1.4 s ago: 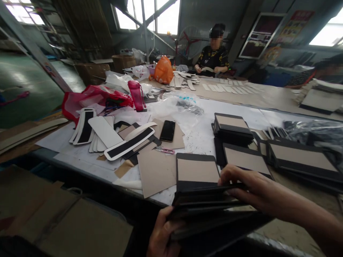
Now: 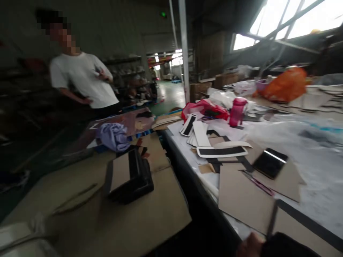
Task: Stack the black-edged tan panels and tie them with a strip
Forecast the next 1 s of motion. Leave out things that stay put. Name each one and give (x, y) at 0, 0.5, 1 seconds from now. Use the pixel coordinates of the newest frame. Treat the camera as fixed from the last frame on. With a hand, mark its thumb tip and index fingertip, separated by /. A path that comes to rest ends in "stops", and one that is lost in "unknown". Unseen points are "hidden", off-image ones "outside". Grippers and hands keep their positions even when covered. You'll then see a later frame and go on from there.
stack of black-edged tan panels: (292, 247) (186, 200) (127, 175)
left hand: outside/(277, 248) (176, 222)/(183, 181) (113, 180)/(122, 176)

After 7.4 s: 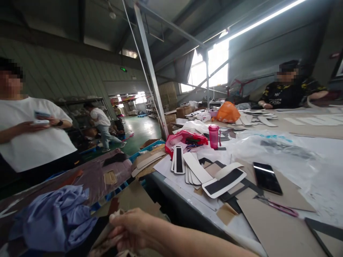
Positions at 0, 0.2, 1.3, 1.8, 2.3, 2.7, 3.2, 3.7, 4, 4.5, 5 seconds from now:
tan fabric strip: (114, 227) (113, 229) (108, 239) outside (95, 256) (99, 255) outside outside outside outside outside

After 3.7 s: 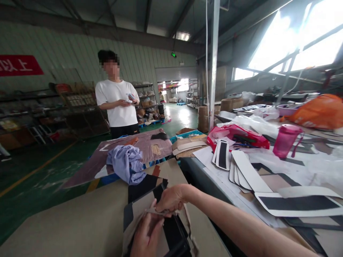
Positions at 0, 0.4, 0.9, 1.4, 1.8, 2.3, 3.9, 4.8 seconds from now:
tan fabric strip: (161, 212) (159, 209) (157, 213) (153, 212) (158, 211) (158, 216) (163, 212) (165, 186)
left hand: (159, 219)/(160, 210) (155, 213)/(157, 212) (140, 222)/(137, 238) (131, 215)/(131, 226) (130, 200)/(134, 220) (131, 205)/(131, 227) (129, 201)/(127, 225) unknown
right hand: (159, 213)/(167, 217) (156, 195)/(162, 202) (172, 184)/(176, 191) (173, 190)/(180, 194) (167, 173)/(176, 184) (172, 174)/(181, 185) (156, 194)/(167, 197) (160, 200)/(169, 208)

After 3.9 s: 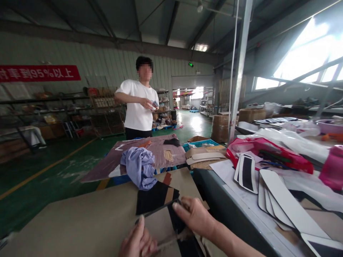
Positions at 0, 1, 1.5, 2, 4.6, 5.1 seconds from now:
tan fabric strip: (180, 236) (182, 203) (188, 214) (194, 225) (170, 228) (185, 228)
right hand: (172, 211)/(184, 217) (177, 219)/(186, 232) unknown

